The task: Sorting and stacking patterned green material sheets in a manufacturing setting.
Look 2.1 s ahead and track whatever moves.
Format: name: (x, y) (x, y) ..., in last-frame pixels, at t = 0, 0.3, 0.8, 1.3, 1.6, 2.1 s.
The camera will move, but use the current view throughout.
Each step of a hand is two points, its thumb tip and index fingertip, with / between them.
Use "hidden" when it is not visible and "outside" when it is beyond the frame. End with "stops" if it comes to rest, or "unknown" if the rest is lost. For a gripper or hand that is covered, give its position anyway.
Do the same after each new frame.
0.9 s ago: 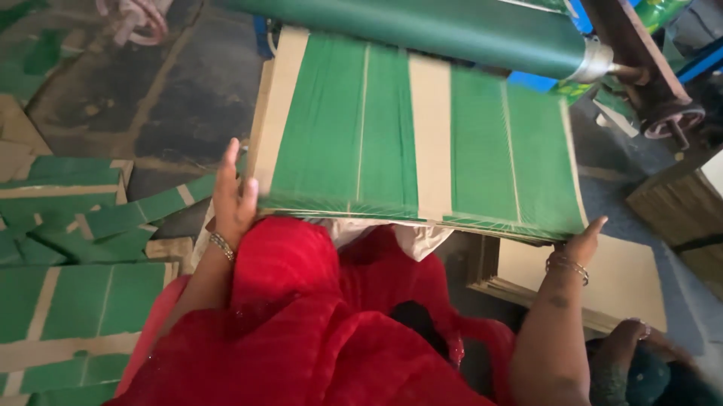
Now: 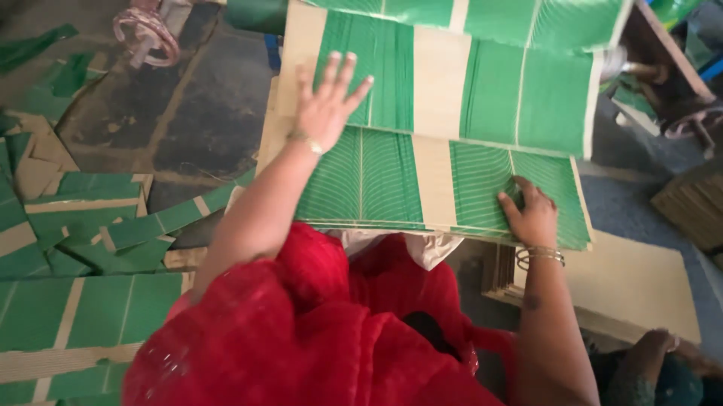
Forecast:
green sheet with wide tan stripe: (441, 85) (444, 105) (168, 137) (94, 306) (117, 292) (117, 292)
green sheet with narrow tan stripe: (463, 16) (463, 16) (463, 16) (445, 122) (398, 169) (425, 134)
curled glossy green sheet: hidden hidden hidden (508, 21) (508, 21) (464, 92)
left hand: (322, 105)/(366, 74) (330, 107)/(342, 91) (47, 253)/(51, 246) (81, 288)/(51, 275) (193, 129)/(170, 95) (332, 45)/(328, 33)
right hand: (501, 195)/(516, 177) (505, 196)/(520, 178) (499, 201)/(521, 182) (469, 187)/(486, 147) (443, 217)/(456, 173) (439, 241)/(452, 191)

